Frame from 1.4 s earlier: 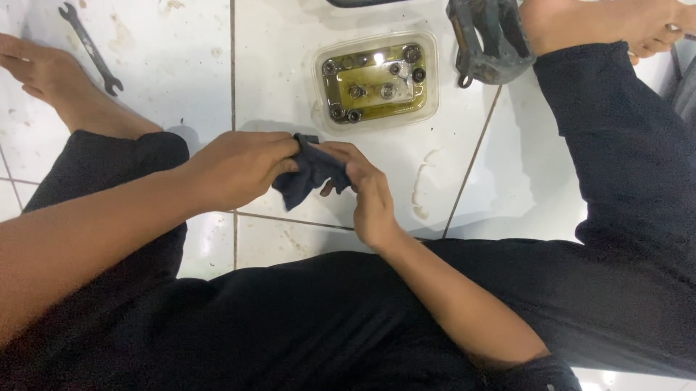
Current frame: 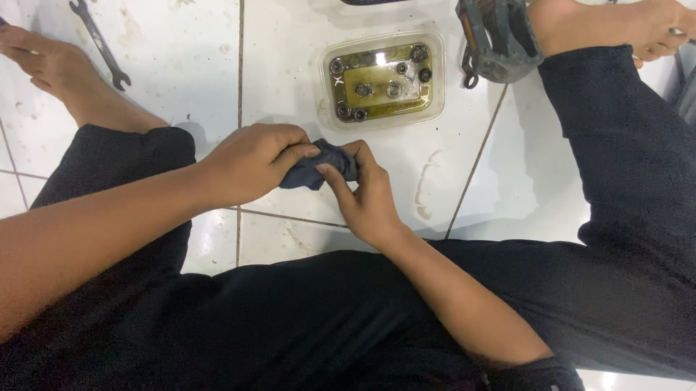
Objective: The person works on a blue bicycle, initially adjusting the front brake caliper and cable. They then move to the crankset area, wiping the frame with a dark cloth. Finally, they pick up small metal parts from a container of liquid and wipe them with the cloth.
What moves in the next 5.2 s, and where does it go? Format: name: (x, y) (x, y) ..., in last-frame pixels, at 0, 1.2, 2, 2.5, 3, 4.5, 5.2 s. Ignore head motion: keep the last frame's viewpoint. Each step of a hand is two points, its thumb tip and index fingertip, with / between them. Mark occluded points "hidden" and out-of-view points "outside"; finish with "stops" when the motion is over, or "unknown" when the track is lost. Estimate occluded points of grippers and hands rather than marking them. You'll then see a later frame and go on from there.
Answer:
left hand: (308, 141)/(303, 162) (307, 136)/(294, 167) (312, 132)/(304, 155) (305, 144)/(310, 152) (306, 155)/(314, 156) (313, 151)/(322, 142) (313, 149)/(319, 156)

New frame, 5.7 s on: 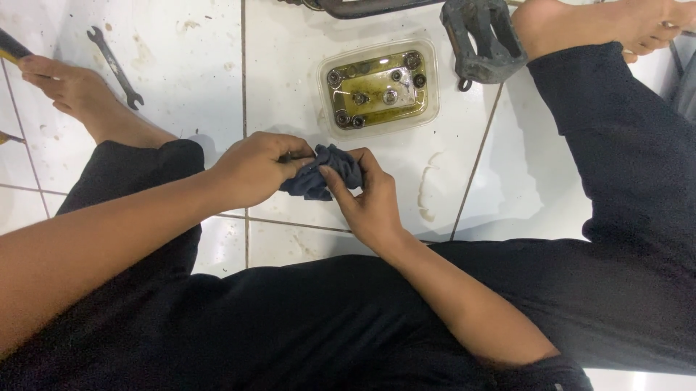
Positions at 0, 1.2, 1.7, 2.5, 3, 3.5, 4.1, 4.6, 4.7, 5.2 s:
left hand: (303, 156)/(310, 154) (299, 154)/(314, 155) (309, 165)/(319, 156) (305, 156)/(312, 156) (308, 158)/(316, 161) (307, 164)/(315, 167) (296, 159)/(304, 161) (307, 164)/(311, 168) (306, 170)/(314, 170) (302, 161)/(292, 177)
right hand: (328, 169)/(340, 168) (325, 168)/(336, 170) (330, 168)/(341, 168) (330, 169)/(340, 168) (328, 168)/(339, 166) (328, 169)/(337, 167) (327, 169)/(335, 169) (322, 176)/(332, 172) (327, 172)/(335, 170) (316, 169)/(322, 193)

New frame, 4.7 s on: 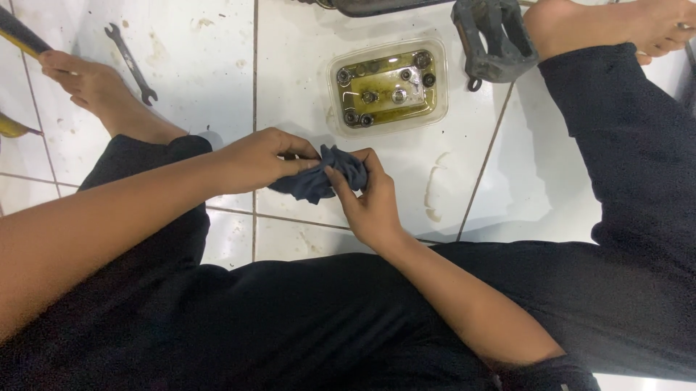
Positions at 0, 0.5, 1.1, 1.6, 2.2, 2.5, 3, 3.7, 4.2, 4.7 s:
dark blue cloth: (323, 174) (320, 176) (324, 185) (307, 194) (292, 202) (322, 179) (302, 186) (310, 181) (324, 178) (310, 179)
left hand: (315, 166)/(323, 167) (311, 157)/(301, 174) (326, 155)/(323, 168) (316, 172)/(318, 180) (299, 170)/(302, 174) (320, 152)/(328, 152) (306, 163)/(311, 176) (320, 164)/(320, 177) (326, 162)/(322, 166) (321, 156)/(319, 168)
right hand: (336, 169)/(343, 167) (325, 166)/(331, 189) (331, 169)/(336, 198) (317, 196)/(332, 199) (311, 208)/(324, 194) (341, 159)/(335, 188) (321, 186)/(330, 177) (333, 176)/(334, 170) (355, 175)/(338, 186) (342, 177)/(336, 157)

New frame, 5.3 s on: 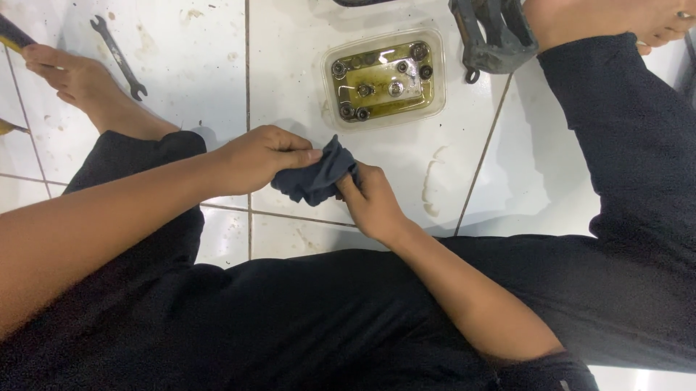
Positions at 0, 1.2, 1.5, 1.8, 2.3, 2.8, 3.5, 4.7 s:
dark blue cloth: (318, 176) (295, 179) (309, 176) (299, 184) (308, 185) (297, 178) (298, 174) (320, 182)
left hand: (325, 157)/(325, 168) (312, 156)/(313, 163) (311, 167)/(310, 178) (311, 162)/(310, 174) (314, 165)/(309, 168) (315, 159)/(308, 164) (300, 127)/(297, 156) (312, 193)/(302, 188)
right hand: (339, 167)/(335, 192) (313, 177)/(322, 171) (325, 164)/(326, 199) (316, 176)/(326, 196) (323, 170)/(326, 210) (322, 183)/(326, 171) (324, 167)/(323, 195) (331, 193)/(336, 204)

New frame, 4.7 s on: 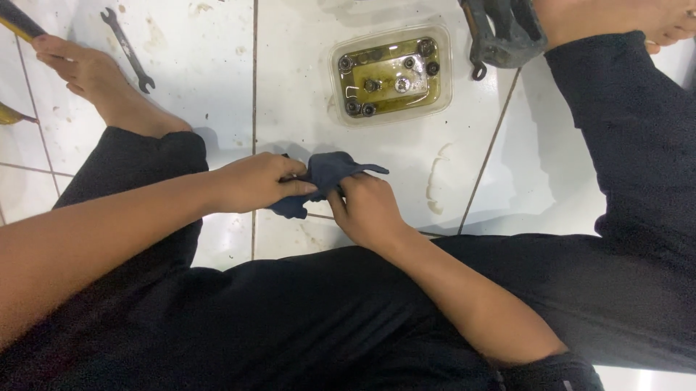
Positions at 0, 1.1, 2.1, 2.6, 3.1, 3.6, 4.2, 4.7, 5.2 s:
dark blue cloth: (324, 177) (346, 184) (310, 154) (316, 150) (288, 146) (266, 151) (303, 147) (325, 151) (298, 145)
small dark metal part: hidden hidden (371, 134) (360, 177) (339, 187) (345, 165) (350, 146) hidden hidden
left hand: (316, 188)/(306, 183) (323, 197)/(315, 189) (294, 169)/(289, 153) (310, 159)/(304, 135) (292, 151)/(259, 158) (274, 154)/(255, 167) (301, 155)/(276, 171) (317, 154)/(293, 168) (289, 137)/(287, 140)
right hand: (335, 188)/(340, 199) (358, 207)/(365, 173) (345, 120)/(352, 117) (329, 168)/(345, 134) (304, 193)/(322, 137) (256, 163)/(277, 128) (331, 146)/(335, 134) (352, 143)/(339, 138) (317, 143)/(310, 127)

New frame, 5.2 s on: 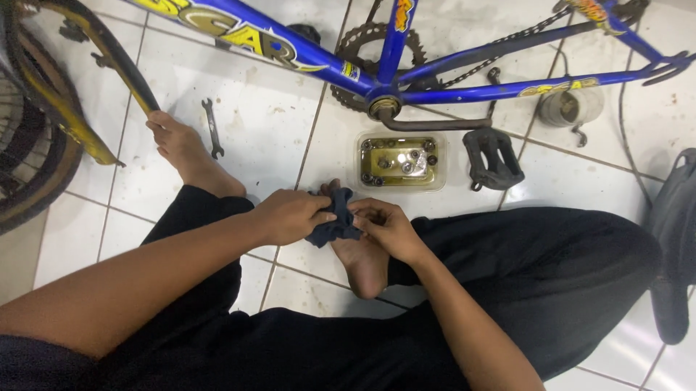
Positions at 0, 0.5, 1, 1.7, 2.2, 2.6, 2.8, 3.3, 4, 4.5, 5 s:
dark blue cloth: (336, 218) (329, 221) (348, 223) (336, 239) (356, 228) (361, 232) (358, 228) (353, 236) (378, 226) (343, 224) (341, 221)
left hand: (332, 211)/(326, 213) (330, 215)/(323, 212) (350, 210)/(344, 209) (341, 231)/(332, 234) (351, 216)/(340, 215) (353, 218)/(349, 215) (351, 218)/(338, 219) (351, 229)/(333, 229) (376, 220)/(375, 210) (339, 213)/(331, 219) (344, 201)/(343, 209)
right hand: (351, 219)/(346, 206) (337, 221)/(336, 209) (365, 213)/(354, 210) (347, 240)/(348, 228) (363, 221)/(357, 219) (379, 221)/(370, 233) (368, 226)/(363, 228) (365, 226)/(355, 227) (393, 219)/(391, 211) (352, 203)/(349, 218) (353, 210)/(357, 200)

